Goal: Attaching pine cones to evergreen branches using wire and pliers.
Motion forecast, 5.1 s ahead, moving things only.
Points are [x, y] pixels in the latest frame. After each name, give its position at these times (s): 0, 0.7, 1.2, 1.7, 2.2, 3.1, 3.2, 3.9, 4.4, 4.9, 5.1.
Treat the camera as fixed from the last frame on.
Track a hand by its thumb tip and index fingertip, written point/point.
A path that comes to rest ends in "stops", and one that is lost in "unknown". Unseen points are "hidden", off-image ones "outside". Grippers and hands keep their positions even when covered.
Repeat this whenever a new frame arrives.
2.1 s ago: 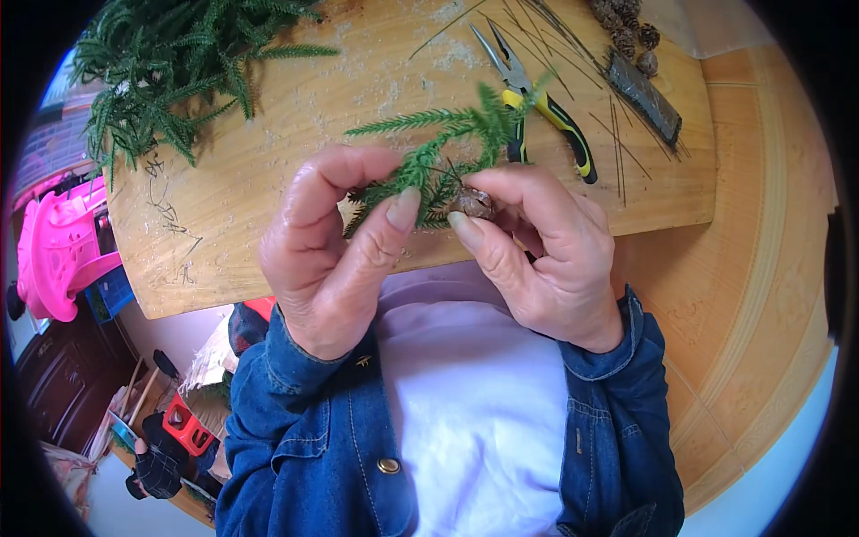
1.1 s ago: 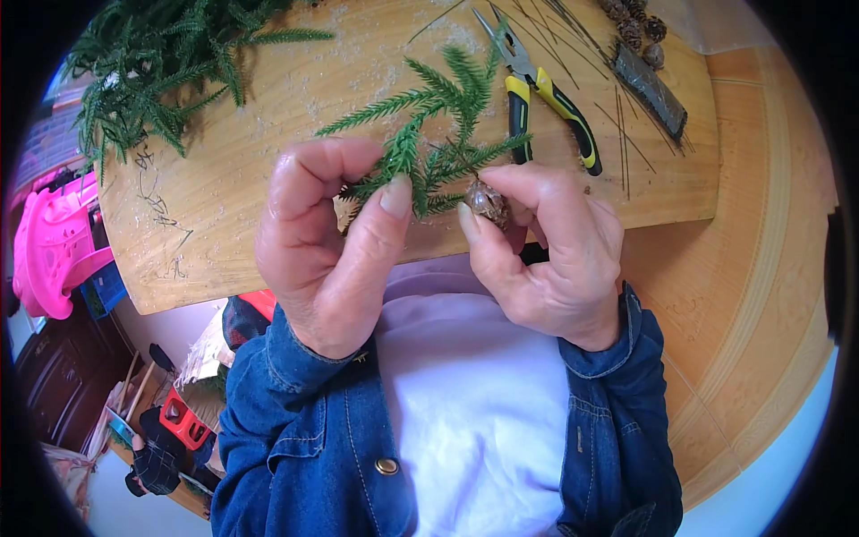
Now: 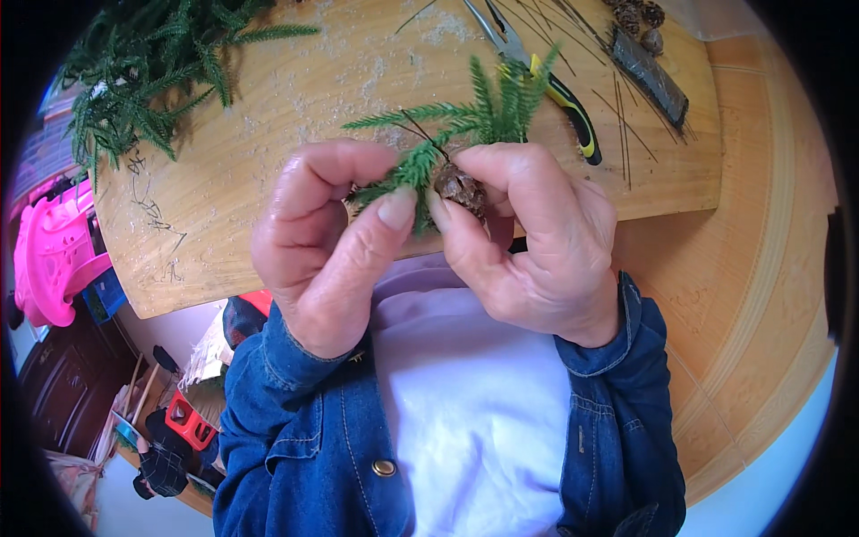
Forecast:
green evergreen sprig: [440, 145] [436, 150] [442, 149] [401, 173] [381, 186] [390, 203] [396, 203] [392, 213] [424, 193] [423, 171] [403, 150]
brown pine cone with wire: [460, 191] [460, 190] [463, 191] [370, 174] [400, 173] [425, 219] [433, 218] [437, 246] [446, 240] [429, 207] [420, 183]
left hand: [390, 206]/[383, 160] [397, 187]/[403, 159] [425, 173]/[426, 145] [317, 126]/[334, 100] [326, 140]/[352, 110] [341, 171]/[410, 150] [337, 168]/[409, 149] [318, 140]/[432, 160] [393, 211]/[430, 176] [390, 183]/[412, 151] [362, 155]/[384, 124]
right hand: [450, 196]/[462, 153] [446, 205]/[466, 119] [450, 205]/[458, 122] [555, 161]/[551, 107] [443, 151]/[439, 137] [410, 137]/[433, 150] [421, 130]/[446, 145] [452, 157]/[472, 165] [455, 150]/[472, 162] [470, 140]/[477, 139] [499, 143]/[510, 124]

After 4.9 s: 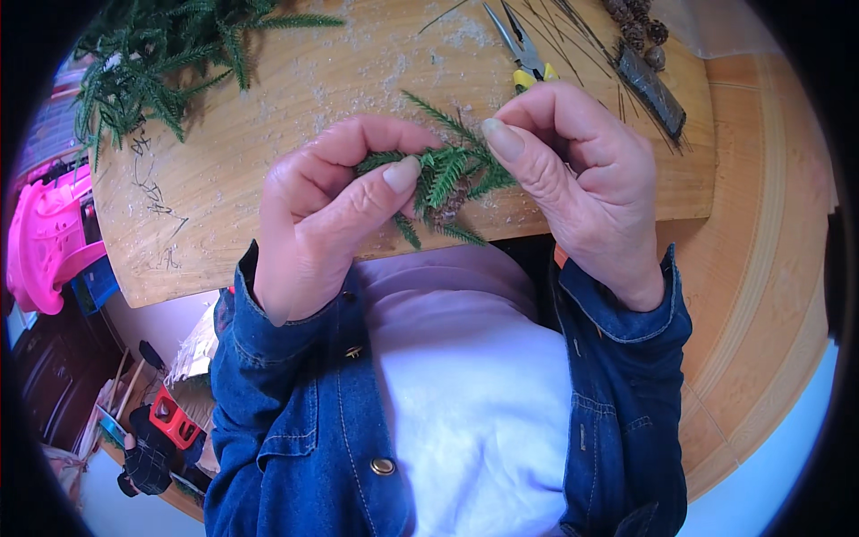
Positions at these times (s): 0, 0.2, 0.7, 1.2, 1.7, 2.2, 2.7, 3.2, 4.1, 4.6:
green evergreen sprig: [443, 164] [424, 142] [407, 132] [406, 124] [406, 122] [422, 140] [433, 150] [441, 175] [450, 228] [442, 220]
brown pine cone with wire: [447, 199] [439, 175] [468, 186] [475, 198] [472, 192] [447, 188] [451, 189] [432, 215] [409, 258] hidden
left hand: [412, 172]/[432, 144] [387, 143]/[406, 117] [369, 141]/[375, 108] [383, 166]/[369, 132] [392, 175]/[372, 146] [400, 177]/[392, 150] [408, 173]/[404, 145] [414, 181]/[416, 165] [434, 217]/[449, 182] [424, 214]/[430, 197]
right hand: [491, 136]/[495, 137] [520, 140]/[529, 124] [469, 206]/[467, 186] [475, 215]/[480, 184] [473, 205]/[481, 185] [443, 208]/[454, 129] [448, 205]/[441, 126] [473, 162]/[464, 133] [472, 196]/[472, 171] [477, 205]/[475, 177]

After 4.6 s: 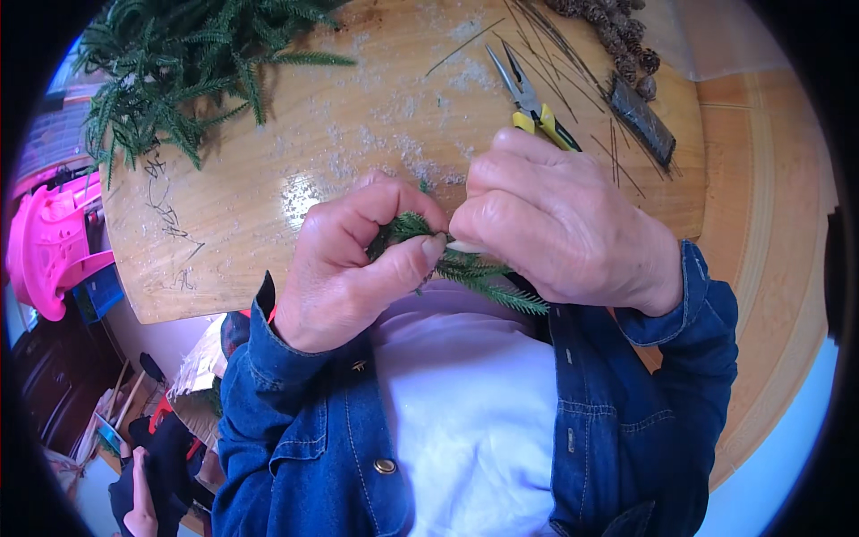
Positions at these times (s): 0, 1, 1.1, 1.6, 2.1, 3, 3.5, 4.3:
green evergreen sprig: [450, 255] [437, 256] [446, 262] [462, 243] [501, 214] [437, 208] [429, 206] [431, 219]
yellow and black needle-nose pliers: [534, 113] [534, 113] [534, 113] [534, 113] [534, 113] [527, 124] [531, 116] [533, 228]
left hand: [434, 250]/[439, 234] [414, 257]/[418, 232] [430, 265]/[433, 243] [435, 255]/[442, 228] [456, 256]/[474, 236] [422, 199]/[426, 178] [413, 194]/[421, 175] [407, 183]/[418, 175]
right hand: [480, 242]/[479, 220] [482, 250]/[479, 205] [489, 251]/[482, 216] [499, 258]/[527, 234] [499, 269]/[529, 263] [550, 196]/[562, 149] [573, 163]/[565, 129] [560, 306]/[561, 261]

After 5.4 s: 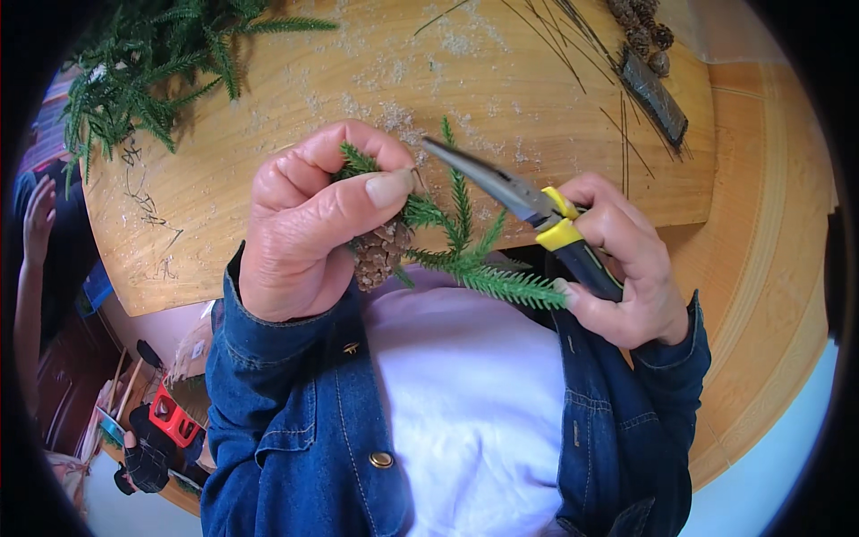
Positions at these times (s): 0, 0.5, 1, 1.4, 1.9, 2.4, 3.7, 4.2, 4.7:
green evergreen sprig: [432, 226] [440, 226] [442, 232] [448, 225] [446, 217] [435, 246] [444, 268] [295, 233] [174, 218]
brown pine cone with wire: [380, 252] [384, 247] [389, 255] [395, 246] [392, 234] [378, 254] [397, 268] [255, 255] [146, 225]
yellow and black needle-nose pliers: [553, 217] [533, 217] [547, 228] [549, 223] [529, 217] [562, 241] [542, 247] [569, 200] [527, 115]
left hand: [385, 184]/[398, 166] [399, 174]/[409, 162] [404, 189]/[412, 168] [410, 174]/[417, 155] [404, 164]/[409, 151] [390, 174]/[405, 141] [415, 180]/[442, 153] [227, 200]/[257, 152] [118, 205]/[123, 180]
right hand: [573, 286]/[568, 251] [561, 269]/[564, 244] [595, 324]/[571, 271] [575, 298]/[567, 263] [557, 271]/[562, 249] [593, 333]/[576, 270] [574, 309]/[561, 273] [586, 286]/[579, 254] [589, 106]/[602, 91]

